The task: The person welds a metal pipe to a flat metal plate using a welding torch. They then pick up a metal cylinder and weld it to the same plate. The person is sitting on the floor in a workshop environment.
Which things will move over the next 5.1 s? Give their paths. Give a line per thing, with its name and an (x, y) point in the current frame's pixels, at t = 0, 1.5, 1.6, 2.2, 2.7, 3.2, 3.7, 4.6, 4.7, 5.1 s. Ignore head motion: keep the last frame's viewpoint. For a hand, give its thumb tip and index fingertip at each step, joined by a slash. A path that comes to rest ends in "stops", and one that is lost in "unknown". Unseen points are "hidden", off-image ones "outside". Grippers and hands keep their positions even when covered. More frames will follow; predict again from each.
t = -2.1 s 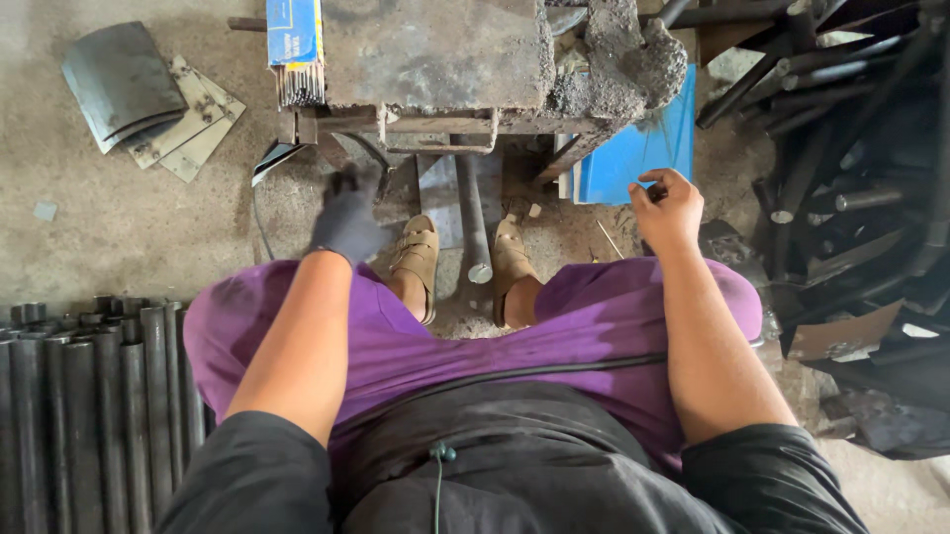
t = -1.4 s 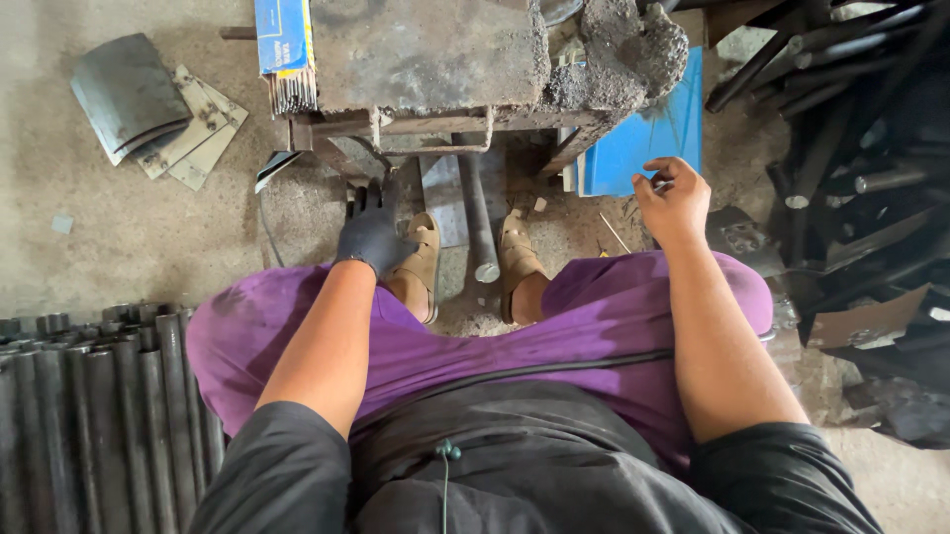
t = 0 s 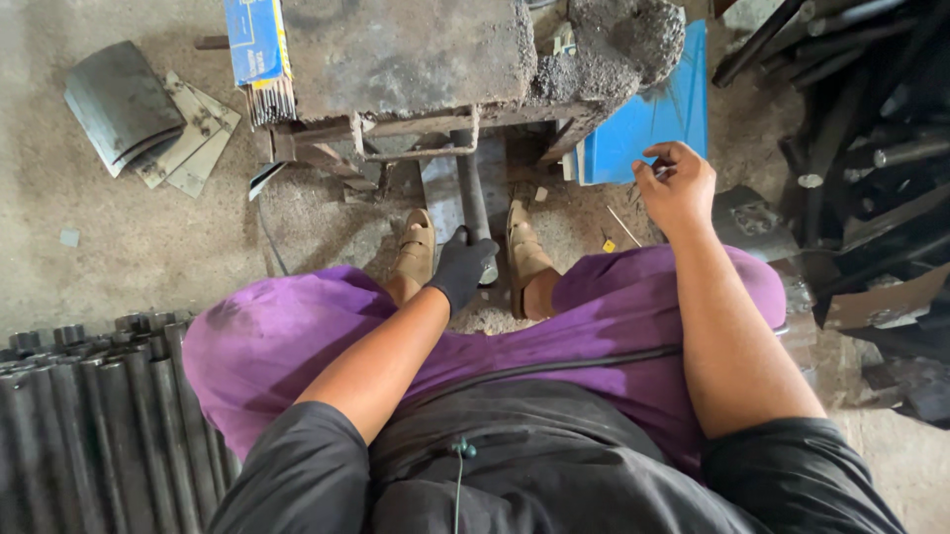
metal pipe with square plate: (472, 197) (466, 185) (468, 183) (467, 184) (457, 177) (459, 179) (465, 212) (439, 154) (433, 143) (398, 65)
left hand: (495, 246)/(486, 240) (494, 232)/(481, 227) (486, 226)/(468, 222) (439, 222)/(428, 183) (458, 267)/(486, 246) (470, 252)/(486, 233) (468, 206)/(474, 193) unknown
right hand: (638, 167)/(648, 158) (640, 169)/(651, 161) (641, 169)/(652, 160) (645, 163)/(655, 157) (639, 168)/(650, 159) (701, 168)/(707, 162) (686, 185)/(685, 180) (691, 169)/(694, 170) (687, 169)/(690, 171) (673, 171)/(679, 169)

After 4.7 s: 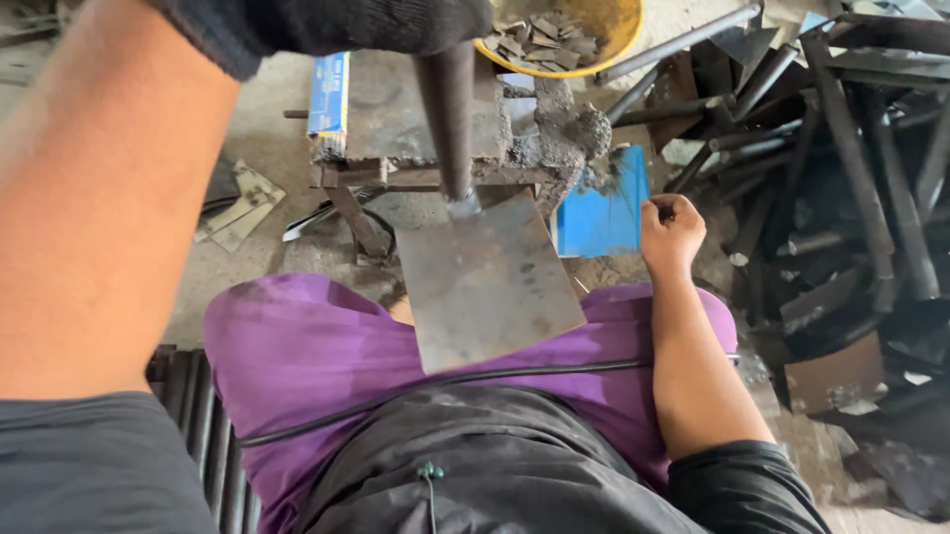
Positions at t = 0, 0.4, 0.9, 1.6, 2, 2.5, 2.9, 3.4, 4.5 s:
metal pipe with square plate: (451, 158) (434, 82) (424, 74) (426, 58) (418, 46) outside outside stops
small flat metal piece: hidden hidden hidden hidden hidden hidden hidden (593, 56) (454, 194)
right hand: (649, 205)/(652, 207) (639, 210)/(644, 209) (644, 207)/(649, 207) (467, 173)/(481, 129) (479, 174)/(483, 129) (505, 119)/(515, 88) (578, 57)/(580, 48) (594, 64)/(598, 57) (733, 277)/(743, 278)

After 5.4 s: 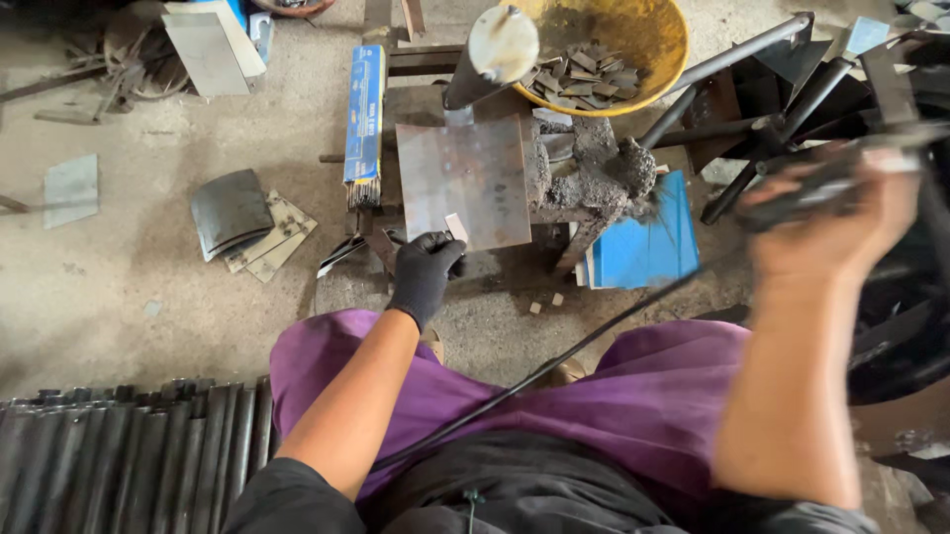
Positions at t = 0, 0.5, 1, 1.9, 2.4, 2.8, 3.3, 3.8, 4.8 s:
welding electrode holder with rod: (824, 185) (612, 220) (603, 216) (599, 223) (594, 213) (570, 218) (576, 226) (565, 239) (559, 244)
small flat metal piece: (456, 228) (452, 131) (449, 126) (447, 137) stops
left hand: (460, 243)/(462, 247) (453, 141)/(445, 143) (460, 131)/(452, 136) (455, 143)/(444, 139) (455, 146)/(442, 142) stops
right hand: (868, 174)/(834, 165) (613, 199)/(607, 206) (599, 201)/(595, 202) (593, 206)/(597, 213) (568, 211)/(587, 210) (540, 218)/(566, 212) (555, 213)/(570, 215) (553, 218)/(562, 227) (550, 223)/(552, 233)

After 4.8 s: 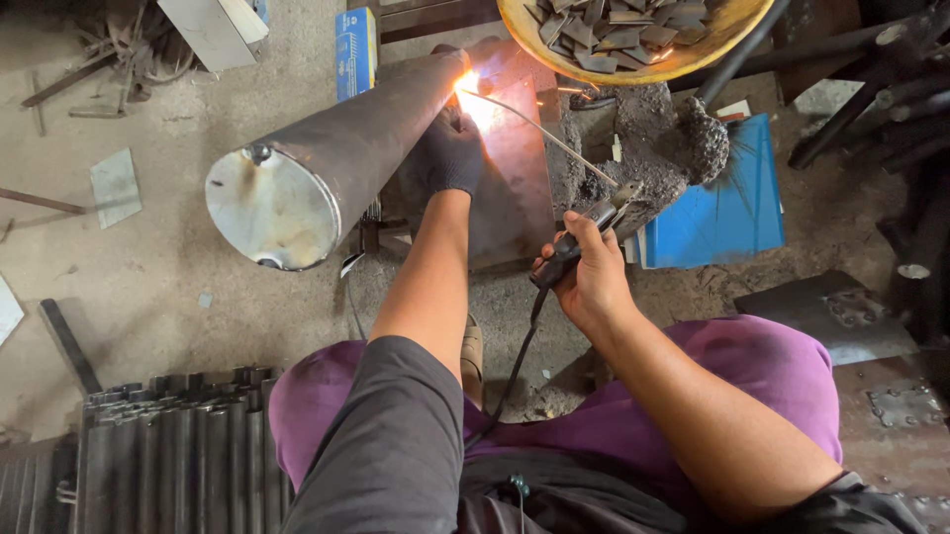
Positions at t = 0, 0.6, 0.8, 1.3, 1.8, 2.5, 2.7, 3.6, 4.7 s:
metal pipe with square plate: (389, 116) (389, 116) (389, 116) (389, 116) (389, 116) (421, 159) (413, 150) (400, 102) (405, 84)
welding electrode holder with rod: (586, 237) (600, 227) (623, 217) (647, 202) (639, 199) (632, 157) (615, 150) (613, 170) (571, 211)
left hand: (465, 116)/(455, 115) (465, 110)/(461, 110) (467, 112)/(460, 121) (474, 122)/(449, 103) (471, 125)/(421, 99) (461, 132)/(431, 70) (450, 132)/(426, 94) (445, 113)/(426, 86) (447, 95)/(431, 94)
right hand: (573, 215)/(578, 222) (586, 210)/(594, 213) (611, 198)/(618, 204) (644, 181)/(639, 184) (632, 178)/(634, 176) (578, 187)/(629, 134) (566, 187)/(619, 128) (576, 184)/(611, 150) (532, 240)/(584, 183)

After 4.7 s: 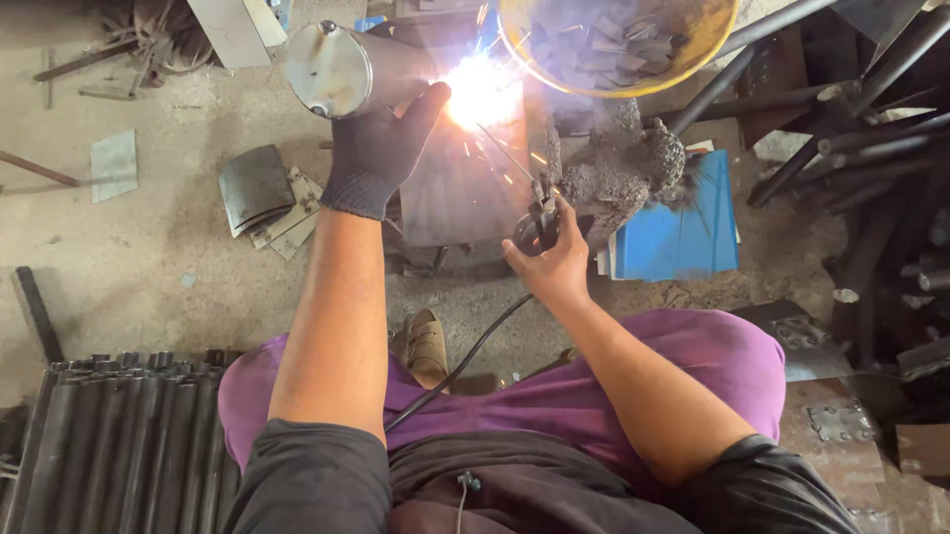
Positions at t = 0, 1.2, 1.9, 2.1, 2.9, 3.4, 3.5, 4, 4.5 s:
metal pipe with square plate: (408, 71) (405, 73) (408, 75) (409, 74) (411, 72) (403, 72) (410, 72) (421, 66) (471, 61)
welding electrode holder with rod: (543, 220) (556, 212) (559, 213) (556, 217) (554, 213) (553, 212) (555, 208) (578, 198) (617, 209)
left hand: (443, 94)/(428, 94) (442, 98)/(424, 90) (445, 98)/(429, 90) (445, 97)/(427, 87) (444, 93)/(431, 100) (443, 92)/(427, 91) (441, 94)/(427, 96) (447, 88)/(430, 81) (427, 155)/(397, 138)
right hand: (506, 243)/(557, 196) (516, 234)/(558, 196) (518, 237)/(556, 199) (516, 239)/(552, 202) (515, 237)/(548, 204) (516, 236)/(549, 201) (515, 233)/(549, 199) (530, 215)/(580, 178) (600, 206)/(617, 182)

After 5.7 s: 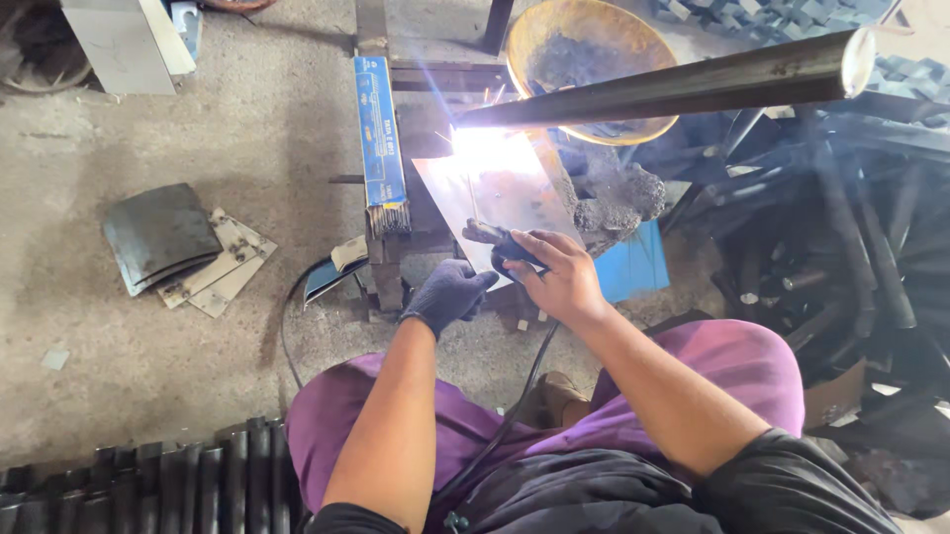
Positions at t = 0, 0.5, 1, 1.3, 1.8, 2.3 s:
left hand: (496, 272)/(483, 296) (498, 275)/(481, 299) (497, 276)/(482, 298) (495, 272)/(482, 293) (476, 276)/(457, 294) (458, 290)/(450, 290)

